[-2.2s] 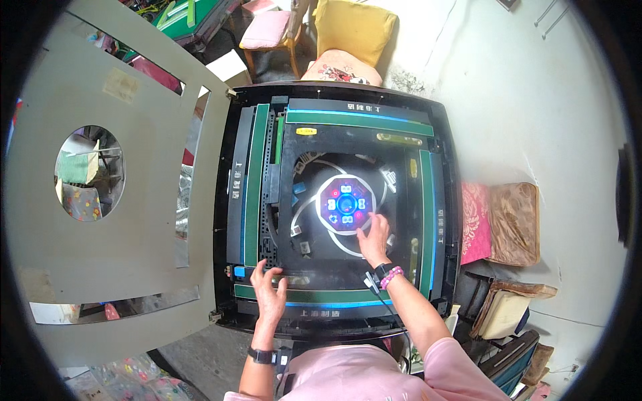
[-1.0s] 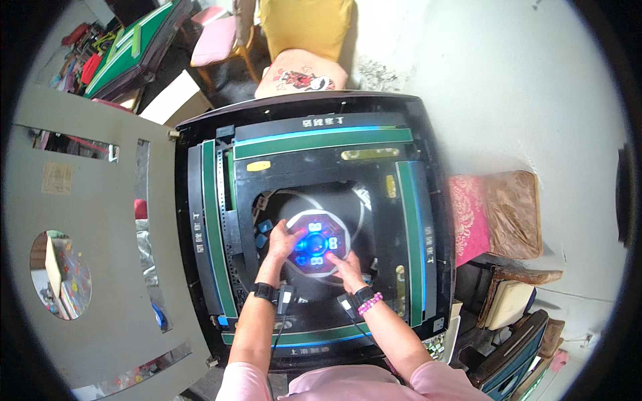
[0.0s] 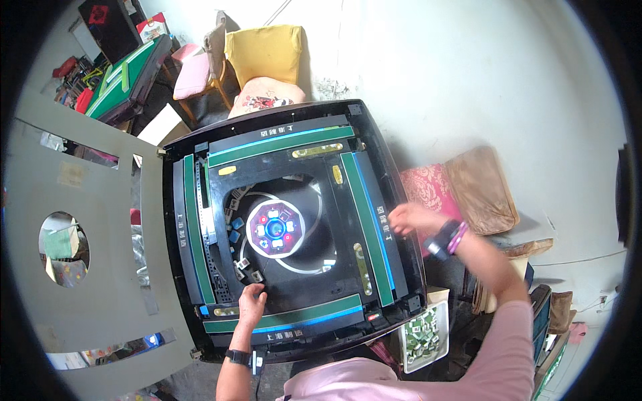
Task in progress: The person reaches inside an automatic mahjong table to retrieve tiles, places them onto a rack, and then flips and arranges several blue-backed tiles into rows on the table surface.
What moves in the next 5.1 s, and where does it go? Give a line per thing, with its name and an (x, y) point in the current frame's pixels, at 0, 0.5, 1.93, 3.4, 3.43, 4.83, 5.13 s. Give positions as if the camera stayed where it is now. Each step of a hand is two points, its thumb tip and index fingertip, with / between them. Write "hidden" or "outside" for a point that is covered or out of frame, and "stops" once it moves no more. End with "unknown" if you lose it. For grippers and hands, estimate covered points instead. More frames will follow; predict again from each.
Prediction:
green-backed mahjong tiles: hidden hidden (328, 129) (267, 138) (267, 138) (274, 144) (317, 201)
green-backed mahjong tiles: hidden hidden hidden (350, 136) (350, 136) (345, 126) (337, 205)
left hand: (265, 296)/(262, 289) (258, 282)/(258, 283) (247, 145)/(246, 133) (266, 131)/(269, 131) (266, 131)/(269, 131) (275, 136)/(278, 136) (322, 205)/(316, 186)
right hand: (392, 220)/(390, 221) (348, 130)/(349, 126) (321, 131)/(336, 135) (324, 129)/(331, 134) (324, 130)/(330, 134) (343, 128)/(345, 117) (345, 197)/(337, 193)

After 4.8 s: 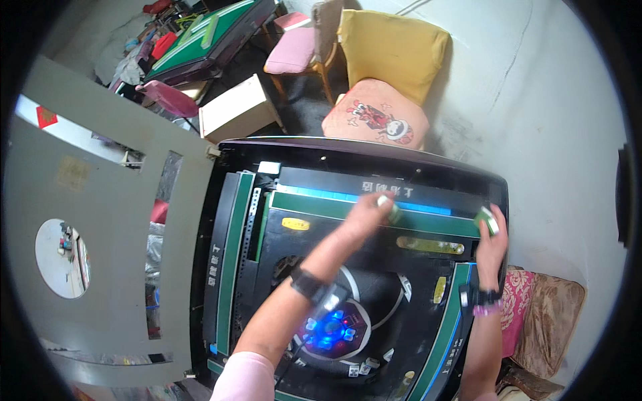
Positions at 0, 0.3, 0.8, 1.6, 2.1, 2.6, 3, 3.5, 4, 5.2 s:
green-backed mahjong tiles: (389, 209) (408, 344) outside hidden hidden hidden hidden hidden hidden hidden
green-backed mahjong tiles: (487, 222) (427, 338) hidden hidden hidden hidden hidden hidden hidden hidden
left hand: (396, 200)/(399, 197) (411, 351)/(419, 325) outside outside outside outside outside outside outside (220, 346)/(217, 336)
right hand: (483, 224)/(491, 209) (441, 336)/(435, 321) outside outside outside (313, 344)/(312, 342) (333, 365)/(336, 364) (331, 365)/(328, 363) (324, 363)/(322, 359) (338, 358)/(341, 351)

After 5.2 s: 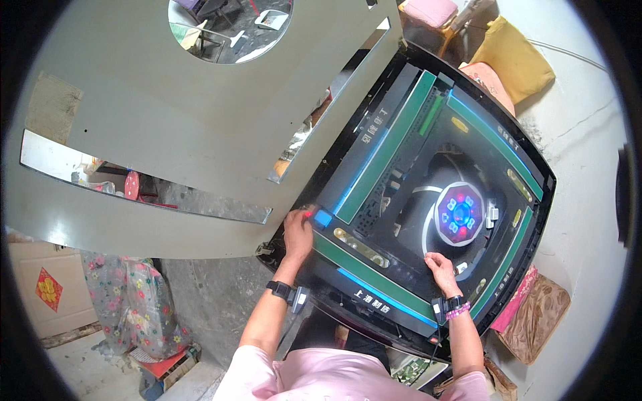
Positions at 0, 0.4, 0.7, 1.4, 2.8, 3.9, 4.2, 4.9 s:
left hand: (305, 223)/(305, 211) (300, 222)/(304, 210) (306, 212)/(306, 203) (357, 299)/(362, 294) (381, 347)/(378, 342) (381, 346)/(377, 342) (380, 342)/(381, 341) (386, 333)/(384, 334)
right hand: (426, 259)/(425, 255) (422, 266)/(428, 258) (448, 294)/(458, 289) (516, 366)/(509, 367) (531, 352)/(541, 354) (558, 312)/(568, 306) (567, 224)/(576, 212) (576, 184)/(582, 171)

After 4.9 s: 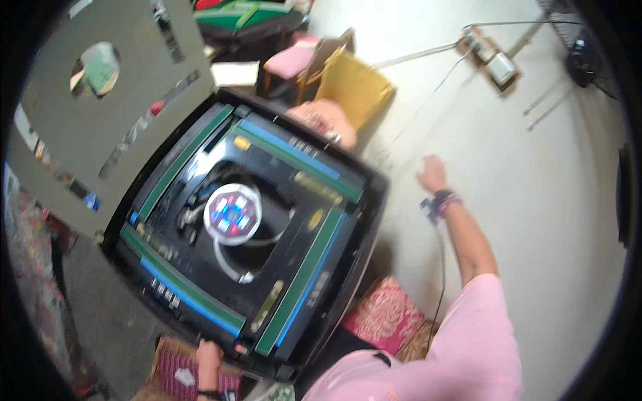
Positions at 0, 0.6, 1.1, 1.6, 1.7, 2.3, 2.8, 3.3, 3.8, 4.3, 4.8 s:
left hand: (217, 352)/(216, 353) (234, 345)/(231, 343) (285, 305)/(280, 302) (289, 339)/(285, 338) (288, 342)/(284, 340) (293, 353)/(276, 356) (292, 355)/(275, 358) (291, 353)/(276, 356) (298, 363)/(273, 381) (302, 359)/(272, 380) (302, 358)/(272, 381)
right hand: (413, 170)/(420, 154) (475, 81)/(473, 67) (483, 62)/(480, 54) (474, 64)/(471, 54) (475, 63)/(473, 53) (474, 59)/(472, 50) (474, 63)/(472, 53) (466, 66)/(464, 46) (378, 228)/(371, 206) (373, 239)/(369, 212) unknown

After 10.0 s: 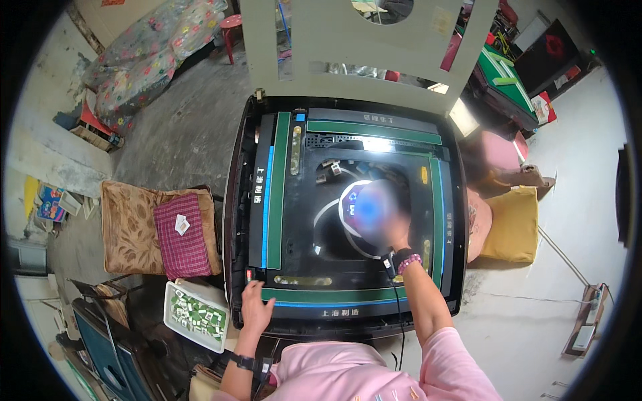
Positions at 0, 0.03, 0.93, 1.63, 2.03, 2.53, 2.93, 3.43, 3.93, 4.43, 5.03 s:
left hand: (273, 301)/(261, 283) (278, 294)/(269, 278) (335, 217)/(337, 218) (332, 220)/(327, 205) (330, 215)/(326, 205) (326, 220)/(323, 207) (330, 221)/(329, 216) (320, 229)/(317, 218) (298, 306)/(301, 301) (288, 330)/(289, 328) (288, 330)/(288, 332)
right hand: (384, 220)/(386, 209) (384, 220)/(385, 211) (385, 232)/(387, 225) (381, 230)/(386, 225) (386, 227)/(391, 223) (378, 232)/(384, 227) (378, 230)/(379, 226) (374, 256)/(379, 248) (399, 324)/(399, 319) (409, 329)/(415, 322) (408, 310)/(415, 308)

